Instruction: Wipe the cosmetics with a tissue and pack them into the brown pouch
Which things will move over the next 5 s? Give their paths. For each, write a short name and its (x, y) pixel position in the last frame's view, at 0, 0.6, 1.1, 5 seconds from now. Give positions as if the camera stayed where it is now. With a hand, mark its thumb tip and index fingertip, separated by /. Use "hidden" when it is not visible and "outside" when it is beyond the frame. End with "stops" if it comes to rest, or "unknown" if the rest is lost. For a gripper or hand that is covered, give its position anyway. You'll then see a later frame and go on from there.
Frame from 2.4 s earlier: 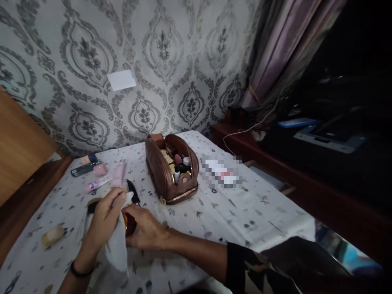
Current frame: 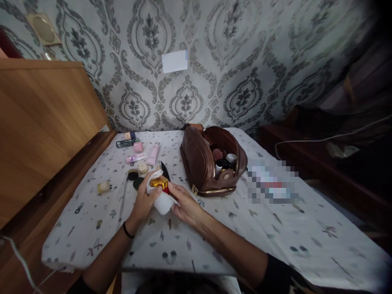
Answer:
white tissue: (163, 203) (158, 201) (156, 193) (162, 196)
dark red jar with gold lid: (160, 185) (165, 190) (162, 202) (204, 137)
left hand: (160, 184)/(161, 175) (155, 179)/(160, 182) (148, 174)/(151, 176) (167, 196)/(165, 190)
right hand: (167, 183)/(160, 184) (159, 200)/(156, 184) (160, 196)/(155, 187) (210, 128)/(207, 133)

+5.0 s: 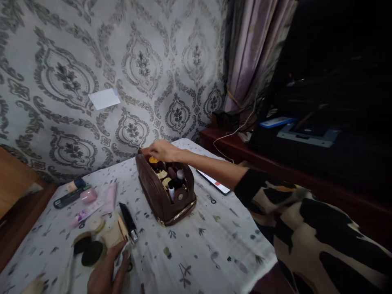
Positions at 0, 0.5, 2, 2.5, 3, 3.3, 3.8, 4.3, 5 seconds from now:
white tissue: (121, 258) (56, 221) hidden (59, 206) (90, 225) (122, 245) (142, 250) (118, 241) (122, 267)
beige jar with navy lid: (75, 185) (75, 185) (78, 182) (59, 188) (97, 210) (135, 232) (146, 242) (132, 251) (137, 253)
left hand: (125, 256)/(126, 245) (61, 217)/(66, 212) (85, 180)/(73, 181) (68, 184)/(56, 185) unknown
right hand: (153, 154)/(153, 159) (142, 250)/(147, 261) (134, 231)/(128, 242) (134, 234)/(127, 244) (130, 246)/(121, 222) (131, 259)/(128, 228) (131, 268)/(128, 243) (126, 289)/(126, 241) (136, 233)/(137, 255)

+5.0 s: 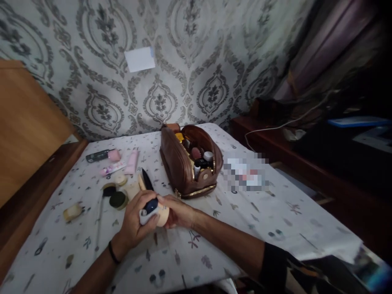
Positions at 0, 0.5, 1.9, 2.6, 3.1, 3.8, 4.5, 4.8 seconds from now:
white tissue: (146, 217) (133, 201) (140, 209) (129, 203) (145, 212) (141, 214) (129, 204) (129, 200)
beige jar with navy lid: (157, 212) (148, 212) (150, 198) (152, 208) (151, 200) (149, 199) (149, 203) (151, 202)
left hand: (156, 212)/(158, 197) (138, 194)/(141, 194) (154, 202)/(143, 181) (136, 195)/(143, 190) (155, 204)/(147, 185) (155, 205)/(145, 188) (133, 190)/(142, 189) (143, 196)/(141, 192)
right hand: (159, 196)/(156, 213) (151, 208)/(149, 203) (166, 195)/(151, 196) (162, 199)/(151, 201) (164, 196)/(153, 198) (159, 191)/(155, 198) (160, 209)/(155, 194) (154, 223)/(154, 185)

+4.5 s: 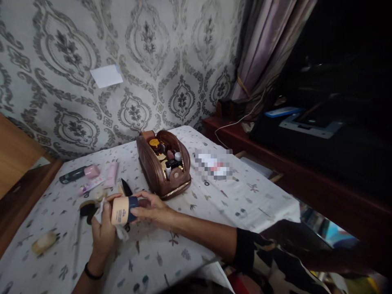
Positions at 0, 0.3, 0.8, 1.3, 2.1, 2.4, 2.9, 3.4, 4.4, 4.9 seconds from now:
white tissue: (105, 216) (105, 212) (114, 207) (120, 203) (127, 211) (126, 211) (119, 210) (93, 214) hidden hidden
beige jar with navy lid: (124, 210) (123, 207) (160, 131) (158, 142) hidden hidden hidden (160, 148) stops
left hand: (107, 200)/(119, 198) (119, 205)/(118, 202) (122, 199)/(124, 197) (125, 200)/(127, 199) (130, 209)/(133, 204) (130, 209)/(132, 204) (129, 202)/(128, 203) (92, 192)/(92, 194) (72, 177)/(72, 169) (85, 169)/(72, 176)
right hand: (131, 212)/(131, 200) (125, 226)/(125, 191) (161, 134)/(164, 119) (159, 146)/(157, 136) (157, 149)/(155, 141) (156, 150)/(155, 141) (157, 142)/(158, 147) (145, 238)/(149, 235) (122, 222)/(121, 227) (123, 223)/(122, 224)

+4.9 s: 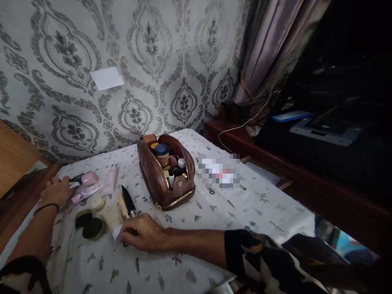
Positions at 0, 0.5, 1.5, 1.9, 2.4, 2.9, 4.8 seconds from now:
white tissue: hidden (50, 197) (101, 268) (100, 258) (103, 252) hidden (126, 211)
dark green bottle: (73, 180) (56, 181) (115, 277) (119, 271) (127, 260) (126, 240) (127, 271)
left hand: (82, 175)/(68, 182) (64, 182)/(55, 188) (110, 256)/(123, 243) (109, 243)/(117, 231) (117, 238)/(113, 224) unknown
right hand: (121, 236)/(120, 238) (123, 233)/(121, 236) (117, 270)/(112, 251) (120, 250)/(114, 237) (117, 261)/(122, 235) (117, 243)/(120, 220) (128, 249)/(116, 237)

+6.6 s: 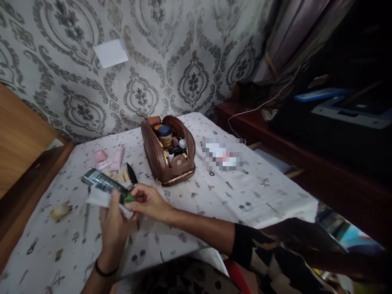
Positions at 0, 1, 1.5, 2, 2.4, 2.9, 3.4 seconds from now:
white tissue: (103, 200) (111, 189) (122, 205) (126, 217) (97, 189) (129, 219) (64, 229)
dark green bottle: (108, 185) (121, 188) (129, 199) (128, 199) (126, 206) (134, 189) (112, 198)
left hand: (113, 189)/(121, 186) (128, 183)/(125, 181) (136, 200)/(135, 197) (127, 197)/(122, 186) (110, 180)/(123, 175) (127, 216)/(119, 194) (77, 205)/(90, 193)
right hand: (124, 209)/(132, 200) (132, 210)/(129, 203) (127, 194)/(127, 195) (122, 210)/(126, 196) (122, 213)/(125, 198) (131, 188)/(138, 177) (129, 193)/(135, 190)

